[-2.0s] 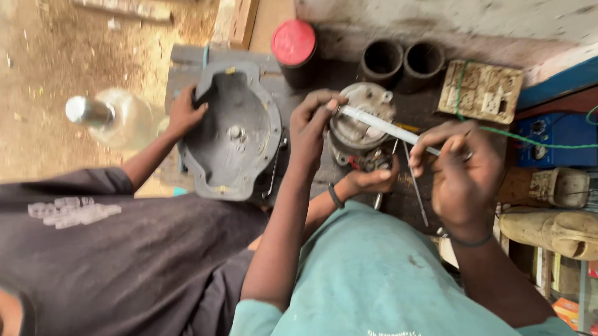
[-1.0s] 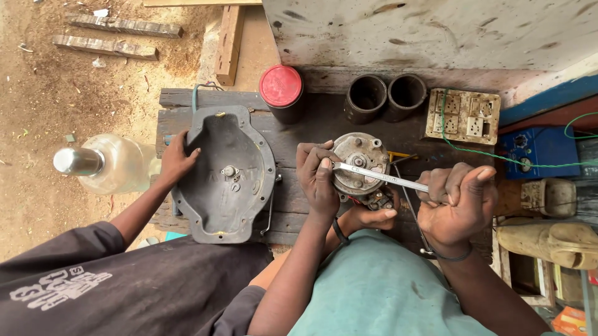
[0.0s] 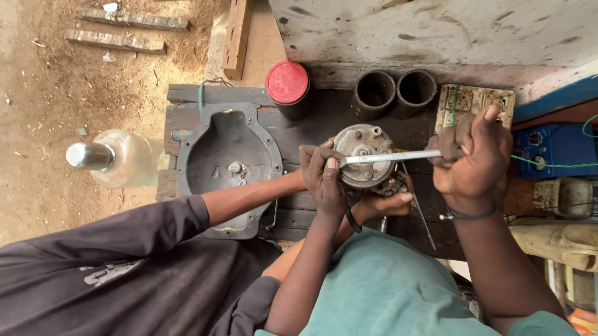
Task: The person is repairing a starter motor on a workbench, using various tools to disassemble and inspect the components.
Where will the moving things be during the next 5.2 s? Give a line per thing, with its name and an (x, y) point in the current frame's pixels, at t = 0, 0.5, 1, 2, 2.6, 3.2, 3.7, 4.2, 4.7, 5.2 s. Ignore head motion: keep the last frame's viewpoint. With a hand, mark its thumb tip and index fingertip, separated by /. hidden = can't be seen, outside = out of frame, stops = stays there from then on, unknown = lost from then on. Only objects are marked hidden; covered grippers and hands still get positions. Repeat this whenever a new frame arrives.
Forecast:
silver ring wrench: (404, 156) (398, 134) (346, 107) hidden (409, 161) (272, 201) (421, 124) (462, 157) (452, 192) (436, 203)
starter motor: (363, 160) (366, 161) (365, 165) (374, 179) (374, 159) (368, 152) (372, 155) (374, 159) (373, 159) (381, 161)
left hand: (335, 162)/(343, 160) (335, 162)/(343, 158) (340, 171)/(342, 161) (353, 172)/(354, 160) (343, 154)/(348, 145) (340, 161)/(341, 140) (341, 155)/(346, 148) (353, 157)/(339, 148) (351, 154)/(341, 149) (357, 151)/(347, 153)
right hand: (502, 109)/(472, 154) (480, 55)/(461, 103) (329, 33)/(349, 51) (236, 141)/(238, 136) (472, 149)/(458, 156) (300, 191)/(289, 180) (418, 127)/(414, 122) (463, 152)/(461, 149) (458, 180)/(451, 178) (441, 192)/(432, 190)

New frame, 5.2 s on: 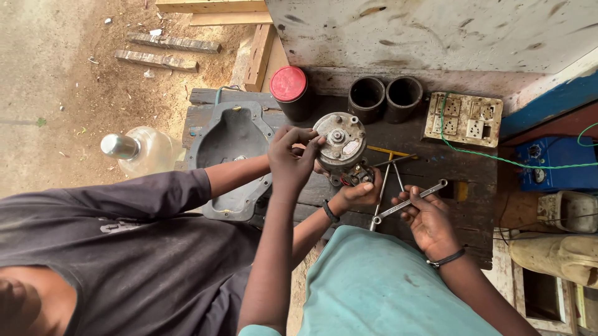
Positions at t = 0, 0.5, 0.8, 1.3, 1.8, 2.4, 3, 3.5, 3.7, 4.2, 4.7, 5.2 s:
silver ring wrench: (409, 202) (408, 204) (404, 204) (403, 201) (399, 202) (398, 204) (394, 202) (394, 202) (393, 202) stops
right hand: (413, 190)/(407, 189) (411, 192)/(404, 193) (406, 190)/(400, 192) (405, 187)/(398, 189) (400, 189)/(396, 191) (398, 191)/(392, 195) (396, 191)/(395, 193) (395, 190)/(395, 194) (394, 191)/(394, 195) (394, 191)/(392, 194) (392, 189)/(387, 194) (391, 192)/(386, 195)

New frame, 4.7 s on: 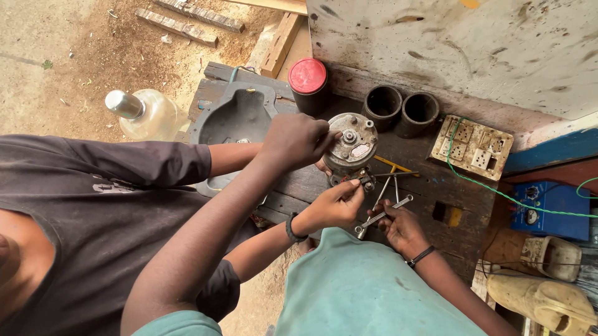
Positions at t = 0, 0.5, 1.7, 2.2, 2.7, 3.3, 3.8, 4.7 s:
silver ring wrench: (384, 214) (381, 215) (384, 212) (403, 201) (395, 203) (394, 213) (403, 212) (389, 182)
left hand: (336, 137)/(315, 139) (338, 132)/(321, 128) (287, 137)/(293, 137) (325, 137)/(309, 139) (325, 137)/(309, 137) (343, 183)/(356, 169) (348, 182)/(363, 172) (372, 127)/(373, 119)
right hand: (387, 201)/(381, 205) (385, 203)/(379, 206) (388, 200)/(381, 203) (389, 204)/(384, 204) (384, 207)/(384, 208) (392, 205)/(388, 206) (408, 202)/(396, 205) (375, 195)/(372, 188)

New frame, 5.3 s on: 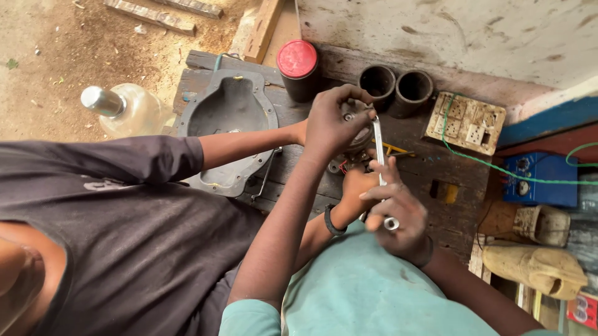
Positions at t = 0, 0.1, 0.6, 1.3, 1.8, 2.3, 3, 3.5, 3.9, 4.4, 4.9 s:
silver ring wrench: (381, 166) (384, 166) (390, 163) (411, 146) (410, 142) (416, 141) (413, 105) (352, 100) (337, 148) (435, 153) (383, 88)
left hand: (371, 115)/(368, 104) (370, 113)/(367, 103) (363, 123)/(372, 98) (364, 120)/(366, 91) (366, 86)/(356, 82) (361, 88)/(354, 99) (369, 96)/(362, 101) (334, 112)/(345, 103) (312, 90)/(326, 82) (382, 120)/(388, 115) (384, 132)/(378, 109)
right hand: (368, 222)/(374, 213) (374, 217)/(382, 216) (396, 194)/(383, 208) (456, 159)/(437, 195) (478, 147)/(450, 181) (500, 145)/(468, 177) (488, 24)/(472, 52) (301, 59)/(306, 60) (259, 185)/(281, 172) (532, 169)/(467, 185) (382, 40)/(384, 31)

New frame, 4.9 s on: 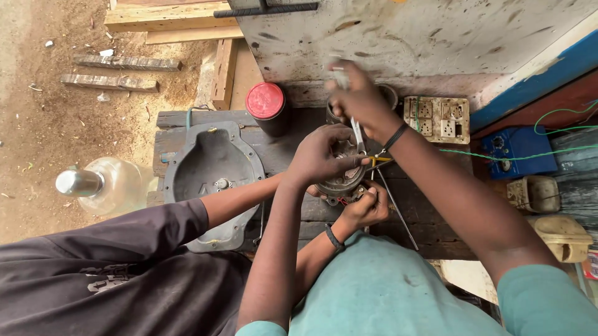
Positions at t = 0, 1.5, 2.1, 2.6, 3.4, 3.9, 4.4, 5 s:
silver ring wrench: (353, 119) (430, 173) (402, 187) (366, 112) (314, 189) (433, 187) (419, 181) (424, 194)
left hand: (364, 163)/(354, 142) (361, 156)/(362, 136) (363, 146)/(361, 139) (364, 151)/(362, 138) (341, 157)/(348, 140) (365, 155)/(368, 145) (364, 152)/(362, 144) (366, 142)/(349, 143)
right hand: (342, 79)/(342, 71) (422, 173)/(417, 161) (396, 195)/(392, 181) (369, 92)/(358, 94) (326, 185)/(315, 175) (413, 186)/(408, 184) (404, 181)/(396, 179) (413, 190)/(404, 190)

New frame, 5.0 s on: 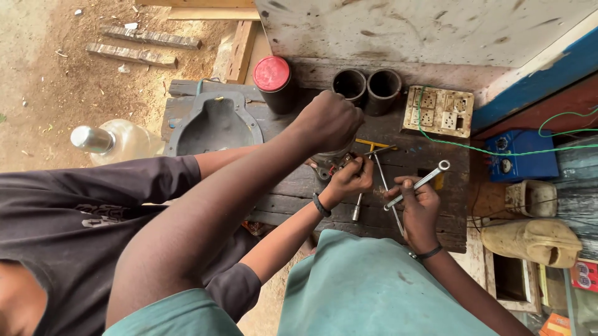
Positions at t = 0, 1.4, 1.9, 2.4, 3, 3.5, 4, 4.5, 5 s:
silver ring wrench: (416, 186) (387, 218) (388, 217) (387, 216) (386, 214) (385, 214) (379, 213) stops
left hand: (362, 126)/(345, 125) (357, 131)/(357, 125) (365, 129)/(352, 124) (356, 132)/(353, 132) (359, 134)/(353, 128) (362, 138)/(353, 130) (365, 139)/(351, 136) (355, 141)/(357, 127) (357, 136)/(354, 125)
right hand: (406, 180)/(397, 181) (379, 213)/(375, 217) (380, 217)/(376, 220) (380, 214)/(375, 217) (381, 213)/(375, 217) (381, 210)/(376, 212) (373, 205)/(372, 208) stops

